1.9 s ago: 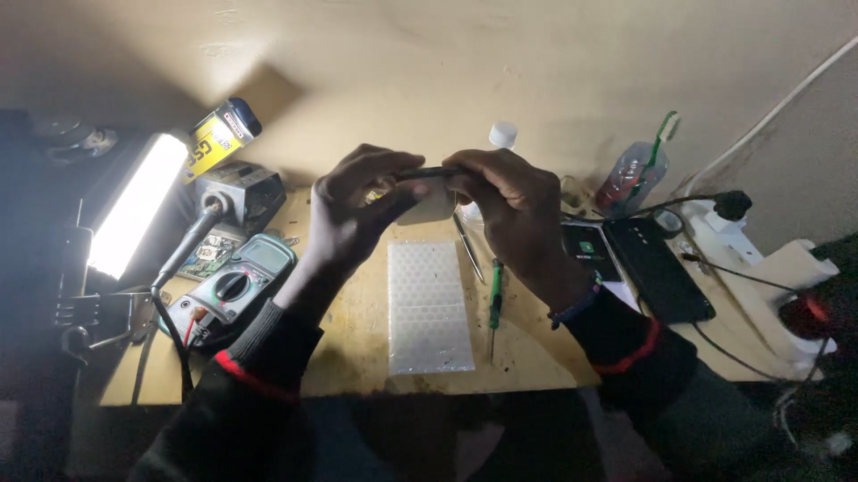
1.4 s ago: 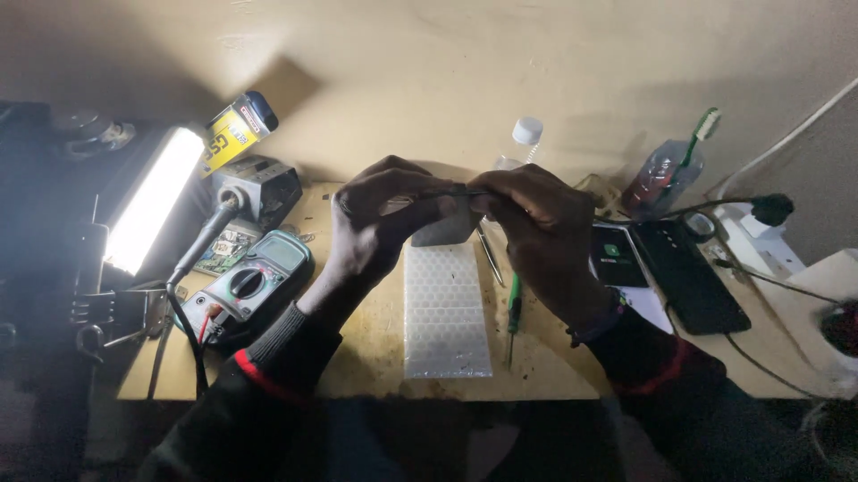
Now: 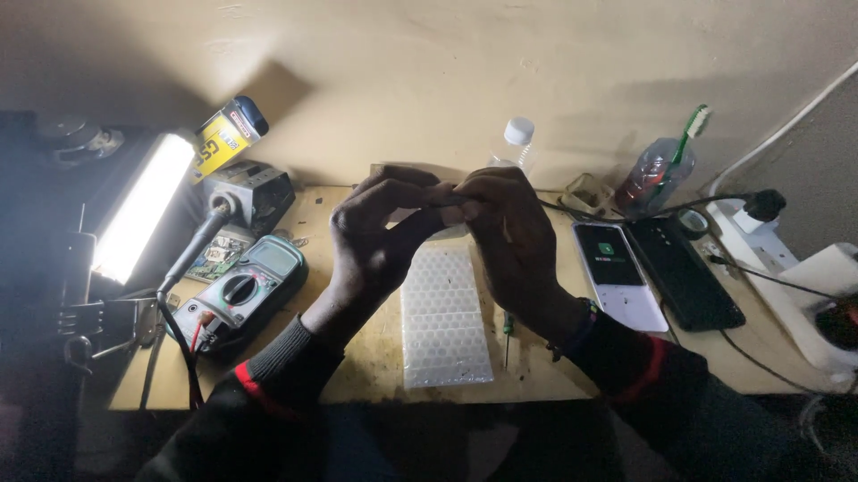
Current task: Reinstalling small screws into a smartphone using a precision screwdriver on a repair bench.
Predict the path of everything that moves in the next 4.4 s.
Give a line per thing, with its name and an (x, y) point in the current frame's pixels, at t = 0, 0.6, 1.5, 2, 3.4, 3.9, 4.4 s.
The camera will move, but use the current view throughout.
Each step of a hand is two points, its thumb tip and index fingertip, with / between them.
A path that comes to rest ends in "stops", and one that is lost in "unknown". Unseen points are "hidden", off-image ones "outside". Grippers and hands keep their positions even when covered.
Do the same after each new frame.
left hand: (458, 210)/(445, 196) (459, 208)/(457, 202) (451, 206)/(452, 210) (456, 206)/(453, 200) (449, 199)/(443, 178) (439, 204)/(432, 187) (369, 145)/(419, 172)
right hand: (473, 204)/(462, 194) (464, 208)/(465, 191) (461, 211)/(458, 204) (469, 200)/(472, 194) (467, 207)/(469, 199) (451, 215)/(457, 197) (459, 215)/(449, 212)

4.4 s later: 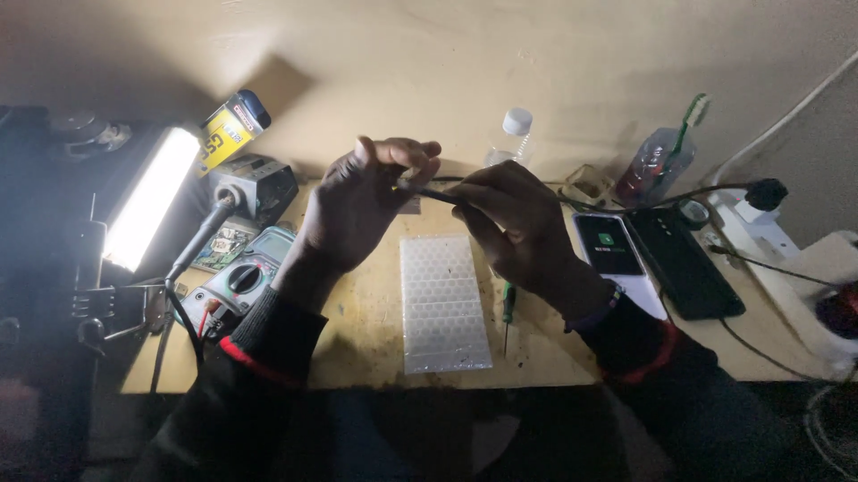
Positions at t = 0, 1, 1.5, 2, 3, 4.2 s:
dark smartphone with barcode label: (442, 197) (440, 222) (418, 225) (411, 258) (420, 241) (407, 274)
green precision screwdriver: (508, 304) (508, 304) (566, 245) (624, 183) hidden (546, 212)
pale pink phone with black and green panel: (615, 262) (615, 262) (615, 262) (615, 262) (612, 271) (528, 285)
left hand: (367, 135)/(417, 162) (437, 174)/(436, 187) (435, 176)/(429, 197) (441, 220)/(431, 228) (441, 199)/(430, 212) (430, 233)/(427, 241)
right hand: (457, 204)/(447, 201) (496, 272)/(512, 257) (538, 200)/(524, 183) (601, 199)/(620, 183) (598, 222)/(606, 227) (514, 213)/(525, 198)

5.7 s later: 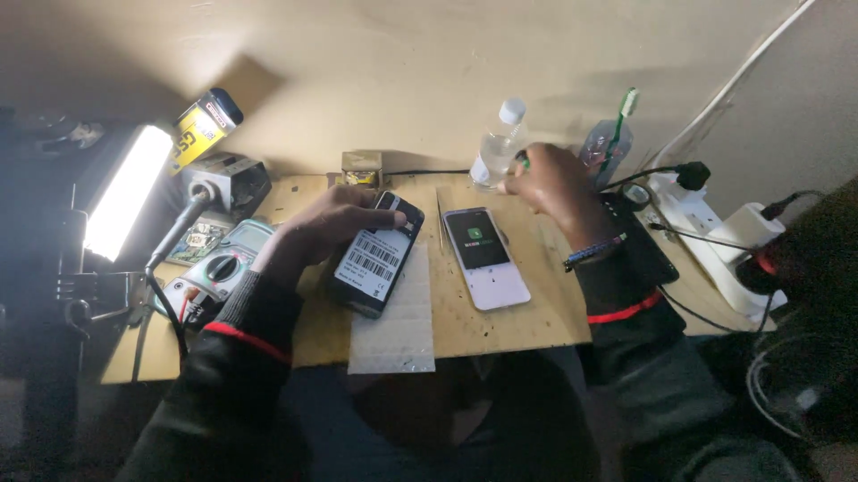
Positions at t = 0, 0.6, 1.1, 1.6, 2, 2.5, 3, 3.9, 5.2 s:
dark smartphone with barcode label: (377, 254) (378, 253) (378, 253) (377, 253) (377, 235) (384, 203) (389, 187) (388, 199) (389, 200)
green precision screwdriver: (524, 163) (546, 133) (556, 149) (485, 209) (466, 193) (455, 168) (482, 164) (492, 153) (478, 157)
pale pink phone with black and green panel: (485, 257) (485, 257) (485, 257) (477, 254) (450, 229) (450, 215) stops
clear plastic bottle with white cap: (499, 146) (510, 156) (516, 154) (514, 145) stops
left hand: (390, 212)/(390, 220) (397, 215)/(397, 224) (396, 217)/(396, 224) (395, 212)/(394, 219) (395, 196)/(387, 208) (387, 157)/(386, 171) (371, 131)/(384, 121) (411, 171)/(422, 165) (392, 144)/(421, 170)
right hand: (509, 180)/(521, 180) (506, 151)/(529, 145) (532, 181)/(541, 186) (473, 245)/(500, 242) (447, 218)/(467, 212) (465, 126)/(451, 162) (467, 171)/(475, 138) (479, 146)/(493, 125) (471, 145)/(494, 122)

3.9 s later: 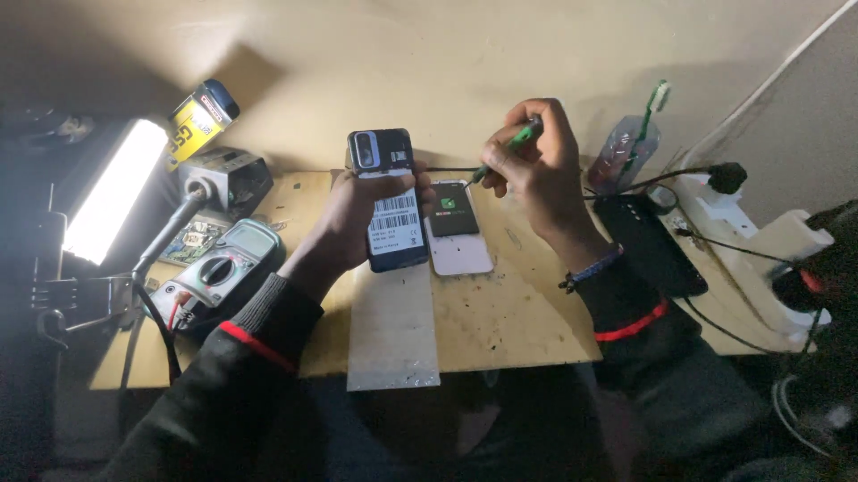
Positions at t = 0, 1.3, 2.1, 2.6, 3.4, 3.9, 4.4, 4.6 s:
dark smartphone with barcode label: (390, 201) (390, 202) (369, 185) (367, 186) (360, 183) stops
green precision screwdriver: (503, 153) (487, 158) (438, 210) (433, 212) (425, 219) (427, 217) (437, 209) (435, 207)
left hand: (415, 172)/(427, 164) (393, 142)/(425, 170) (306, 125)/(384, 145) (307, 124)/(384, 144) (298, 125)/(373, 143) (296, 121)/(373, 138) (291, 122)/(367, 136) (286, 124)/(362, 136)
right hand: (489, 145)/(505, 122) (479, 144)/(505, 120) (414, 223)/(437, 195) (413, 223)/(434, 201) (404, 229)/(391, 203) (408, 232)/(402, 210) (409, 218)/(405, 198) (412, 213)/(405, 198)

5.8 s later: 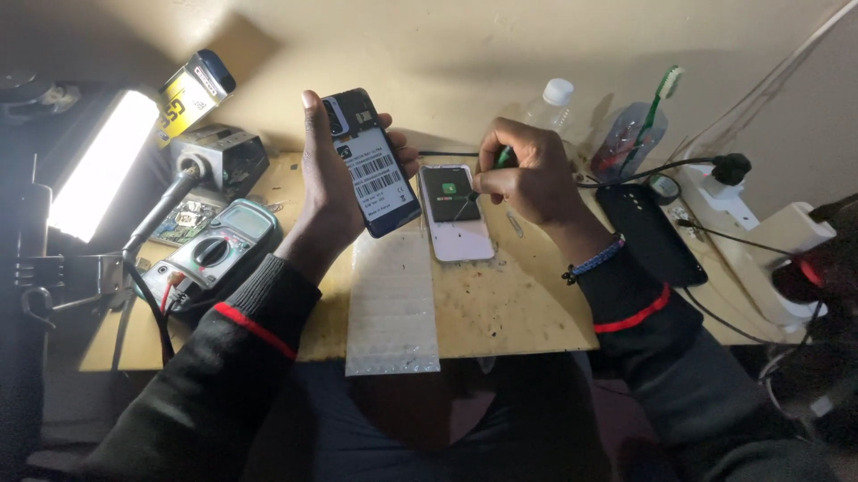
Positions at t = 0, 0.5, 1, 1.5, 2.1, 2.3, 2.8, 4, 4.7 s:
dark smartphone with barcode label: (371, 162) (373, 166) (385, 174) (385, 173) (381, 172) (382, 173) (360, 160) (356, 159) (353, 154)
green precision screwdriver: (493, 169) (499, 155) (489, 131) (486, 138) (482, 143) (483, 142) (467, 175) (453, 182) (460, 173)
left hand: (304, 95)/(386, 122) (317, 96)/(392, 125) (420, 157)/(426, 136) (418, 160)/(421, 138) (420, 160)/(418, 139) (415, 142)/(418, 139) (358, 98)/(387, 117) (347, 98)/(381, 117) (343, 93)/(378, 113)
right hand: (475, 185)/(489, 175) (483, 160)/(500, 155) (489, 130)/(515, 126) (483, 137)/(509, 134) (478, 146)/(502, 144) (480, 143)/(505, 142) (462, 180)/(477, 175) (443, 187)/(438, 181) (446, 177)/(441, 164)

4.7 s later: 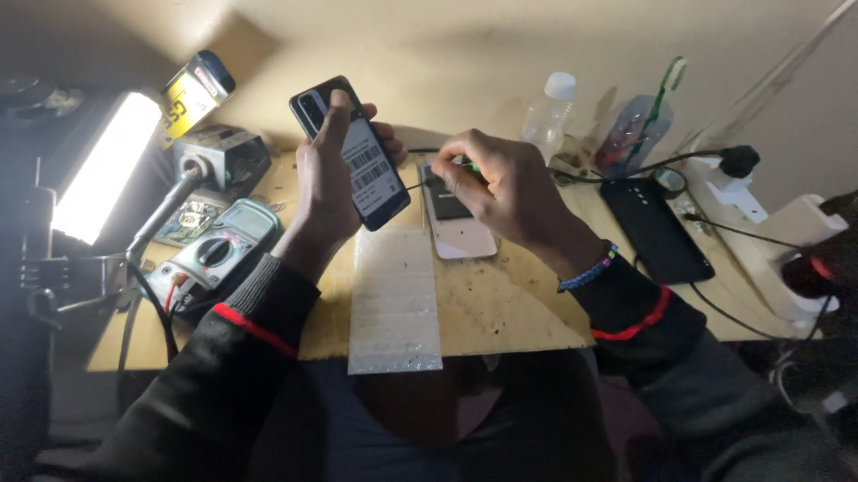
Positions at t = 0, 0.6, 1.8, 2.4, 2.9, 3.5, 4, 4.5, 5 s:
dark smartphone with barcode label: (353, 153) (349, 147) (371, 140) (371, 147) (386, 152) (385, 152) (384, 151) (383, 149) (362, 141)
green precision screwdriver: (460, 170) (477, 134) (477, 169) (498, 138) (493, 137) (490, 141) (489, 140) (483, 143) (458, 168)
left hand: (341, 92)/(377, 111) (326, 91)/(365, 102) (328, 97)/(413, 120) (397, 128)/(416, 131) (426, 180)/(433, 144) (429, 176)/(430, 146) (427, 177)/(428, 145) (429, 164)/(427, 142) (328, 98)/(401, 124)
right hand: (445, 174)/(440, 161) (473, 139)/(460, 137) (455, 164)/(468, 154) (479, 128)/(494, 114) (493, 118)/(508, 111) (489, 124)/(502, 118) (489, 126)/(498, 120) (482, 135)/(490, 123) (446, 171)/(458, 159)

